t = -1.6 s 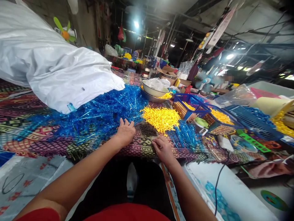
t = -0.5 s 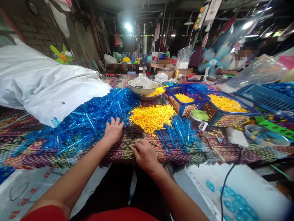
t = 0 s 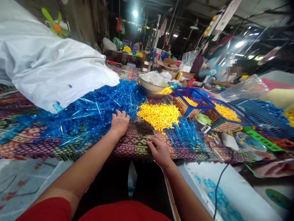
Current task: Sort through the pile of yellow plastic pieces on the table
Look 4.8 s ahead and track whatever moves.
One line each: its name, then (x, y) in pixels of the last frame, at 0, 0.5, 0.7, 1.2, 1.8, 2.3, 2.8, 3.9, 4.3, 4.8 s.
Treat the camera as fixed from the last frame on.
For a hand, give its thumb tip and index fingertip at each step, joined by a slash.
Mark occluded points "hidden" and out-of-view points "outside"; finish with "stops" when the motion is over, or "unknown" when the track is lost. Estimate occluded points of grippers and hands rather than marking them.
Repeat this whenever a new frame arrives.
left hand: (127, 119)/(128, 117) (126, 120)/(128, 117) (127, 121)/(128, 119) (142, 110)/(144, 110) (144, 115)/(147, 116) (146, 119)/(147, 122) (146, 119)/(147, 122) unknown
right hand: (149, 142)/(147, 141) (173, 140)/(174, 139) (165, 142)/(164, 141) (169, 138)/(168, 137) (174, 142)/(170, 140) (179, 145)/(175, 143) (181, 129)/(179, 128) (162, 133)/(161, 133) stops

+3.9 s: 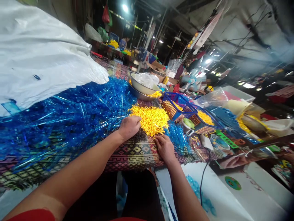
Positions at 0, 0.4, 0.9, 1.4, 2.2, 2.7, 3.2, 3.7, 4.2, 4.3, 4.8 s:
right hand: (156, 139)/(154, 139) (156, 139)/(154, 139) (156, 139)/(154, 139) (156, 140)/(154, 139) (163, 130)/(161, 127) (161, 133)/(161, 133) (163, 131)/(162, 132) (161, 121)/(161, 123) (146, 122)/(144, 118) (157, 124)/(155, 122) (152, 136)/(154, 137)

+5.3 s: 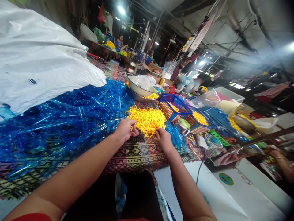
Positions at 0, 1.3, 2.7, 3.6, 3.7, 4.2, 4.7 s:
handful of yellow plastic pieces: (131, 128) (127, 123) (130, 126) (132, 127) stops
left hand: (138, 122)/(136, 123) (131, 116)/(129, 115) (135, 120)/(133, 119) (139, 119)/(138, 119) (140, 119)/(139, 119) (143, 122)/(140, 123) (142, 121)/(139, 121)
right hand: (157, 131)/(156, 132) (148, 131)/(143, 126) (155, 115)/(157, 115) (146, 121)/(146, 123) (145, 122)/(146, 124) (143, 122)/(142, 126) (155, 120)/(156, 123)

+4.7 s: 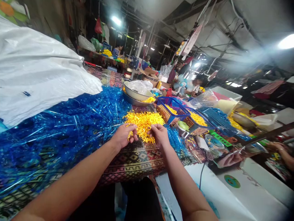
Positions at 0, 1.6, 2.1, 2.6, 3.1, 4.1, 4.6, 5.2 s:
left hand: (138, 126)/(136, 127) (141, 132)/(143, 132) (140, 132)/(141, 134) (133, 123)/(133, 122) (133, 126)/(133, 120) (134, 128)/(133, 123) (134, 125)/(134, 125) (134, 125)/(133, 126)
right hand: (151, 125)/(153, 128) (140, 133)/(139, 135) (139, 138)/(137, 138) (156, 124)/(156, 122) (148, 137)/(147, 136) (147, 139)/(147, 140) (151, 132)/(151, 135) (147, 139)/(148, 140)

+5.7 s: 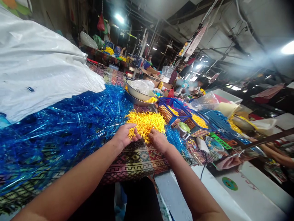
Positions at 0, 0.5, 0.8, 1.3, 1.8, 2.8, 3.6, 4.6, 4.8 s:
right hand: (151, 138)/(151, 139) (143, 129)/(142, 130) (139, 131)/(135, 132) unknown

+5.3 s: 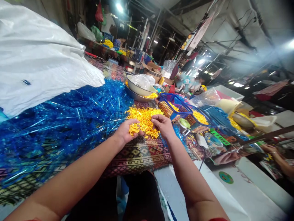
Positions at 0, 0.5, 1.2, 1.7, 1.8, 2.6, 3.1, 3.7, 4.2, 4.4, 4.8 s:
right hand: (151, 121)/(151, 120) (156, 136)/(156, 137) (158, 131)/(157, 124) (157, 129)/(156, 124) (157, 128)/(156, 125) (157, 121)/(157, 122) (144, 122)/(146, 123) (147, 124)/(145, 120) (162, 131)/(161, 130) (159, 131)/(157, 129) (161, 133)/(158, 132)

